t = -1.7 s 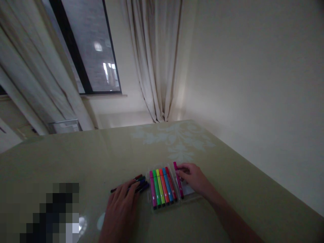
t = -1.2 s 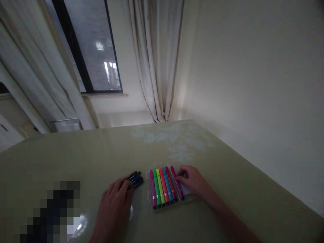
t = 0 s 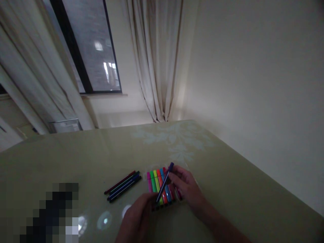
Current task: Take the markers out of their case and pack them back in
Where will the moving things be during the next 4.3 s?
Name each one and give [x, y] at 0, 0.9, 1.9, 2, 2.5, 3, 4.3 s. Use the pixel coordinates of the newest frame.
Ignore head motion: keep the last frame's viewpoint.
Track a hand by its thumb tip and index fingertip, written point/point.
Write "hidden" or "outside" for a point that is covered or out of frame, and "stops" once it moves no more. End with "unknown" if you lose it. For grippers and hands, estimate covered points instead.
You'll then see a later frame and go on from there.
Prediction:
purple marker: [165, 182] [177, 183] stops
black marker: [126, 190] [126, 190] [156, 190] [158, 190] [182, 179] [180, 181] [180, 182]
dark blue marker: [124, 187] [124, 187] [124, 187] [124, 187] [134, 179] [132, 183] [185, 170]
left hand: [151, 202]/[157, 196] [155, 209]/[160, 199] [153, 198]/[154, 194] [155, 201]/[157, 196] [128, 190]/[133, 184] [124, 189]/[126, 189] [156, 209]/[158, 195]
right hand: [168, 172]/[165, 171] [177, 178]/[178, 180] [157, 190]/[155, 191] [159, 185]/[157, 186] [179, 171]/[178, 170] [180, 177]/[181, 178] [182, 161]/[180, 164]

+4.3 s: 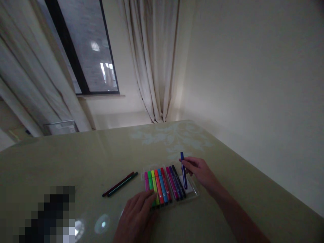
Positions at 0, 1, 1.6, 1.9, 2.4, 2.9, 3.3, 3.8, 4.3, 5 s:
dark blue marker: [184, 170] [182, 183] stops
dark green marker: [123, 185] [123, 185] [123, 185] [129, 181] [151, 186] [163, 189] [188, 177] [186, 180] stops
brown marker: [118, 184] [118, 184] [118, 184] [118, 184] [118, 184] [118, 184] [118, 184] [118, 184] [121, 181] [158, 191]
left hand: [156, 209]/[157, 196] [152, 208]/[157, 197] [151, 205]/[156, 195] [121, 189]/[123, 184] [146, 192]/[149, 194] [152, 201]/[156, 201] [155, 208]/[157, 197] [155, 208]/[158, 197] [117, 184]/[118, 185] [156, 200]/[152, 200]
right hand: [181, 161]/[179, 164] [182, 173]/[170, 168] [181, 172]/[171, 166] [181, 166]/[174, 162] [160, 185]/[158, 184] [167, 175]/[163, 176] [184, 166]/[182, 171] [184, 171]/[184, 172] [177, 168]/[176, 171] [158, 187]/[154, 186]

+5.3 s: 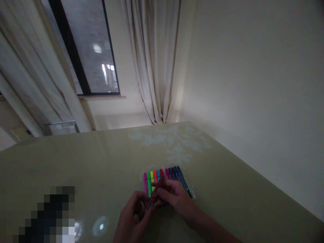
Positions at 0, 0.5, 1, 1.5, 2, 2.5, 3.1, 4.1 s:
brown marker: [154, 194] [188, 171] [189, 181] [188, 181] [186, 179] [187, 184] [189, 189] hidden
clear plastic marker case: [168, 187] [168, 187] [168, 187] [168, 187] [166, 186] [167, 186] [167, 184] [153, 189]
left hand: [155, 202]/[149, 203] [148, 205]/[149, 189] [147, 205]/[146, 186] [146, 205]/[146, 186] [149, 206]/[149, 184] [150, 204]/[158, 190] [150, 200]/[140, 182] [149, 203]/[150, 186]
right hand: [157, 189]/[152, 186] [184, 163]/[181, 164] [186, 172]/[183, 173] [185, 174]/[186, 173] [183, 171]/[182, 169] [171, 168]/[171, 167] [177, 160]/[175, 162] [153, 204]/[145, 191]

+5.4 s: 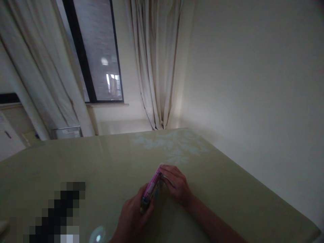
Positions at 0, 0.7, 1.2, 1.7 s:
clear plastic marker case: [152, 188] [165, 183] [166, 180] [191, 162]
left hand: [151, 199]/[151, 186] [154, 201]/[156, 180] [149, 201]/[151, 182] [149, 200]/[151, 183]
right hand: [164, 177]/[158, 169] [174, 163]/[169, 161] [154, 191]/[153, 178] [179, 167]/[171, 161]

